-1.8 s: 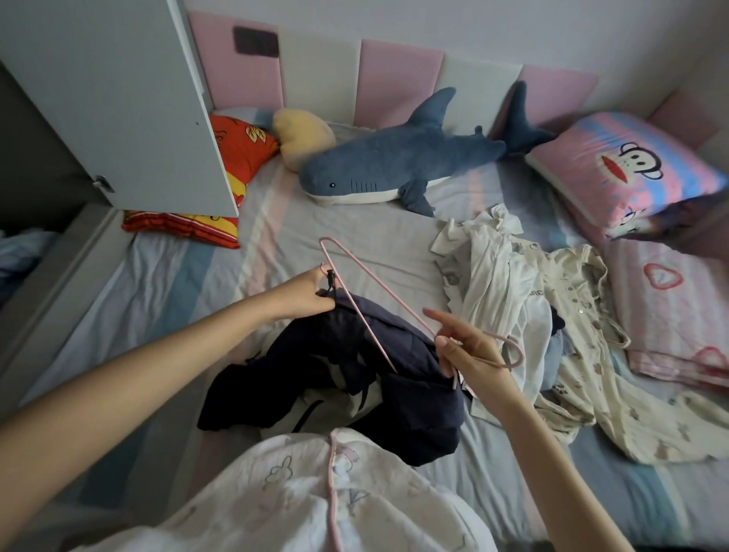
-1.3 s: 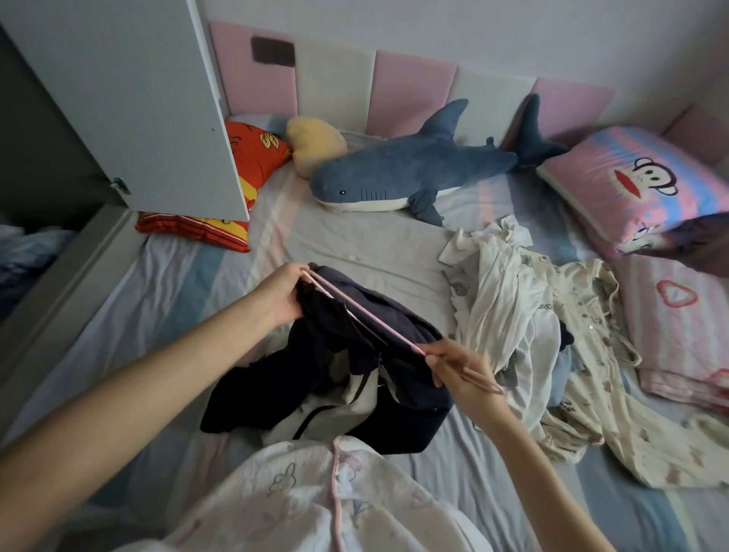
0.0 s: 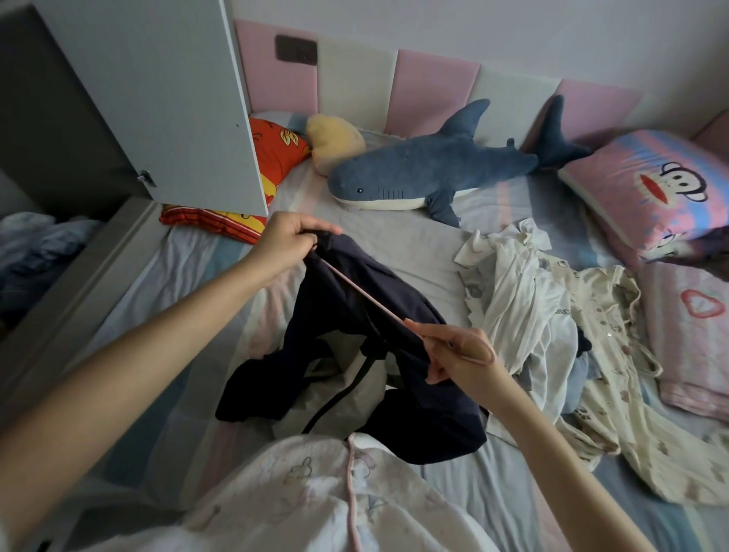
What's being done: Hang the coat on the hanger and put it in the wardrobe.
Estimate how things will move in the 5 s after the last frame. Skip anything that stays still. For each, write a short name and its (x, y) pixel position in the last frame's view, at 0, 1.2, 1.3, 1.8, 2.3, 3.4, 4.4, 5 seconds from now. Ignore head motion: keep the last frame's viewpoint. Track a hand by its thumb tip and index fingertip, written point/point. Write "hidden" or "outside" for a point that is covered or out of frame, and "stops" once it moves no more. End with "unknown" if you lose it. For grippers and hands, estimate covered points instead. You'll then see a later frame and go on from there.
navy and cream hooded coat: (359, 353) (434, 248) (438, 241) (465, 278) (474, 256) (444, 266) (432, 337) (354, 286)
pink wire hanger: (410, 328) (495, 105) (512, 102) (532, 164) (529, 130) (476, 125) (461, 189) (443, 170)
left hand: (305, 242)/(339, 227) (435, 207)/(424, 192) (434, 196)/(423, 197) (395, 262)/(396, 236) (357, 183)/(346, 151) (524, 207)/(517, 149) (443, 299)/(473, 207) (293, 205)/(291, 200)
right hand: (431, 337)/(408, 323) (464, 78)/(464, 104) (487, 79)/(485, 103) (521, 152)/(516, 169) (512, 105)/(517, 133) (456, 92)/(453, 110) (459, 138)/(456, 153) (440, 209)/(475, 207)

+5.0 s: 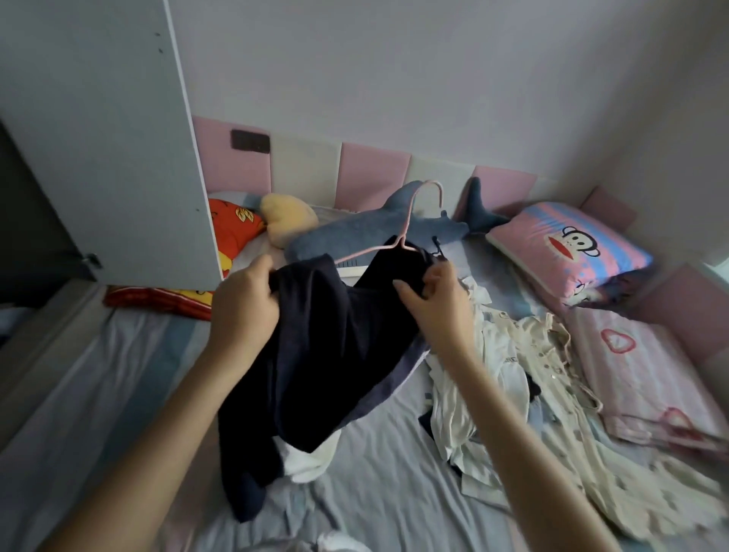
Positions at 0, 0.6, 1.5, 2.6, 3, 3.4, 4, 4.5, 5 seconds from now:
navy and cream hooded coat: (325, 359) (326, 362) (307, 359) (320, 366) (321, 373) (340, 351) (382, 387) (388, 420) (385, 431)
pink wire hanger: (393, 253) (369, 286) (359, 262) (385, 289) (391, 303) (386, 260) (396, 290) (414, 328) (413, 350)
left hand: (265, 288)/(263, 285) (232, 288)/(225, 287) (258, 284)/(244, 293) (272, 301)/(253, 305) (269, 292)/(245, 295) (305, 301)/(295, 306) (394, 306)/(353, 285) (387, 309)/(379, 313) (376, 309)/(368, 315)
right hand: (394, 284)/(422, 280) (469, 309)/(470, 305) (315, 304)/(294, 294) (433, 259)/(440, 261) (403, 287)/(391, 294) (393, 245)/(381, 272) (392, 286)/(426, 315) (407, 308)/(405, 337) (419, 347)/(395, 333)

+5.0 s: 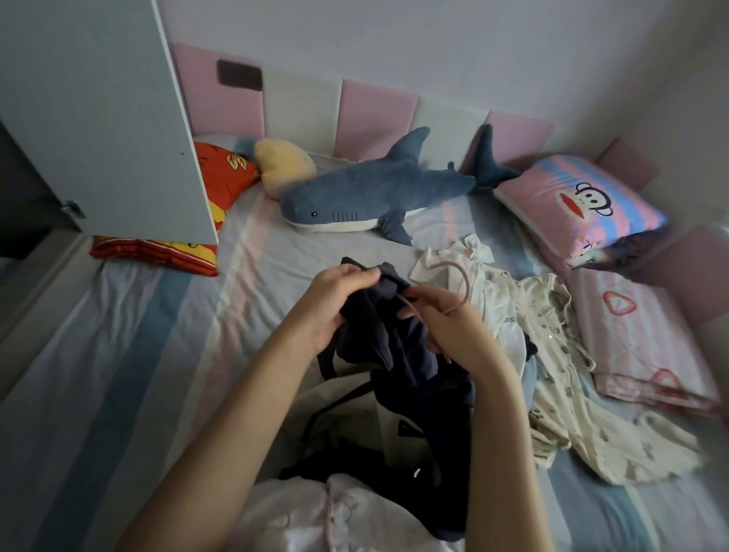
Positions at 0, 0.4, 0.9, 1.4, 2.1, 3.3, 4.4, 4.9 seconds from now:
navy and cream hooded coat: (387, 398) (386, 400) (387, 391) (389, 394) (377, 398) (374, 344) (347, 359) (330, 371)
pink wire hanger: (419, 315) (410, 322) (405, 319) (401, 329) (401, 324) (479, 298) (375, 295) (354, 311)
left hand: (382, 270)/(372, 276) (362, 275)/(359, 265) (376, 252)/(378, 272) (372, 266)/(361, 268) (382, 278)/(381, 282) (304, 214)/(299, 207) (302, 244)/(320, 224) (291, 234)/(290, 234)
right hand: (427, 312)/(401, 296) (413, 331)/(394, 284) (412, 314)/(393, 298) (404, 325)/(386, 301) (406, 316)/(401, 249) (471, 281)/(470, 297) (364, 292)/(367, 299) (346, 310)/(351, 319)

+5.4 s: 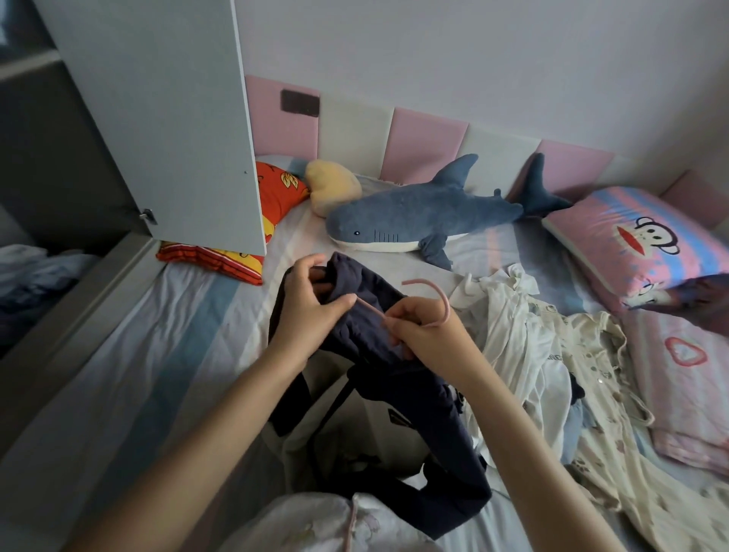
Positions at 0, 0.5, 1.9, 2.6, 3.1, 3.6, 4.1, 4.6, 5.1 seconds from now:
navy and cream hooded coat: (376, 393) (374, 390) (397, 352) (404, 359) (423, 352) (408, 334) (358, 307) (329, 190) (287, 176)
pink wire hanger: (393, 324) (417, 303) (435, 252) (445, 262) (473, 256) (495, 256) (432, 186) outside outside
left hand: (350, 292)/(329, 257) (344, 291)/(318, 275) (416, 354)/(407, 347) (372, 254)/(373, 243) (313, 308)/(310, 288) (292, 194)/(294, 188) (222, 201)/(221, 195) (217, 34)/(216, 89) (303, 87)/(301, 44)
right hand: (387, 319)/(386, 330) (418, 299)/(413, 307) (430, 235)/(435, 250) (429, 237)/(439, 256) (470, 229)/(478, 246) (499, 233)/(495, 254) (432, 159)/(432, 175) outside outside

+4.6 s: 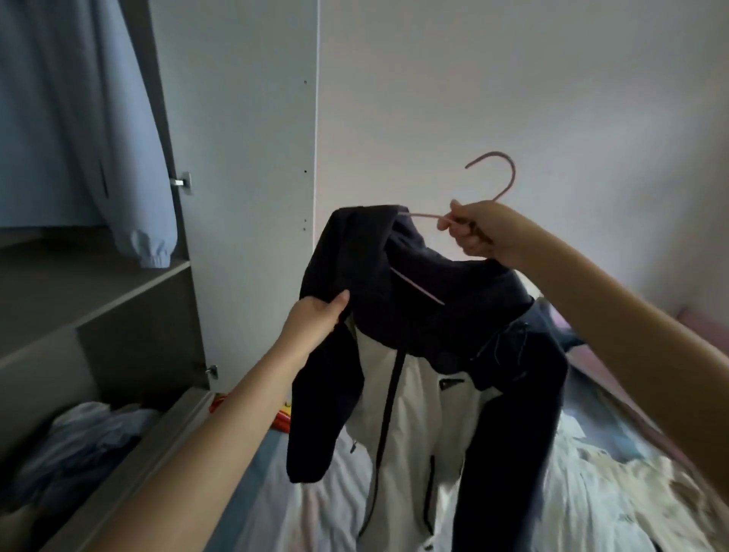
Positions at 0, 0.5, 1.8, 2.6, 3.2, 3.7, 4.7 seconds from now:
navy and cream hooded coat: (416, 376) (376, 366) (294, 258) (153, 215) (147, 146) (135, 135) outside
pink wire hanger: (450, 241) (423, 217) (285, 223) (199, 157) (137, 77) (86, 58) outside
left hand: (348, 290)/(342, 315) (393, 311)/(389, 285) (206, 290)/(187, 258) (46, 172)/(58, 187) (111, 56)/(111, 63) (46, 28)/(38, 44) outside
right hand: (449, 202)/(441, 226) (407, 188)/(404, 199) (269, 216)/(272, 221) (194, 141)/(194, 147) (113, 56)/(122, 33) (159, 82)/(163, 79) outside

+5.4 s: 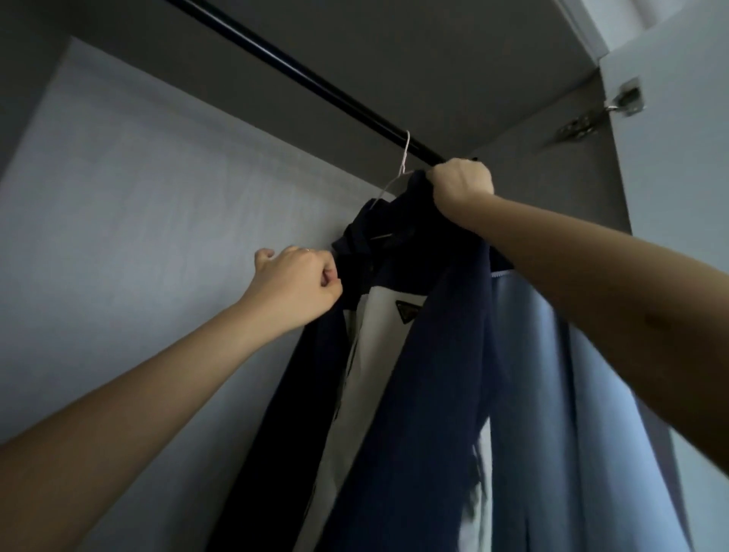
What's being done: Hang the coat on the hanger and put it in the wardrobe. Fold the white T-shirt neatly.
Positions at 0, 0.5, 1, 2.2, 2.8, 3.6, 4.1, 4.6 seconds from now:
navy and cream hooded coat: (387, 376) (441, 387) (491, 412) outside outside hidden hidden hidden
pink wire hanger: (399, 196) (417, 198) (449, 211) hidden hidden hidden hidden hidden
left hand: (336, 271)/(336, 276) (391, 296)/(387, 299) (458, 353)/(444, 318) outside unknown
right hand: (444, 175)/(442, 169) (485, 225)/(472, 190) (467, 290)/(479, 241) unknown

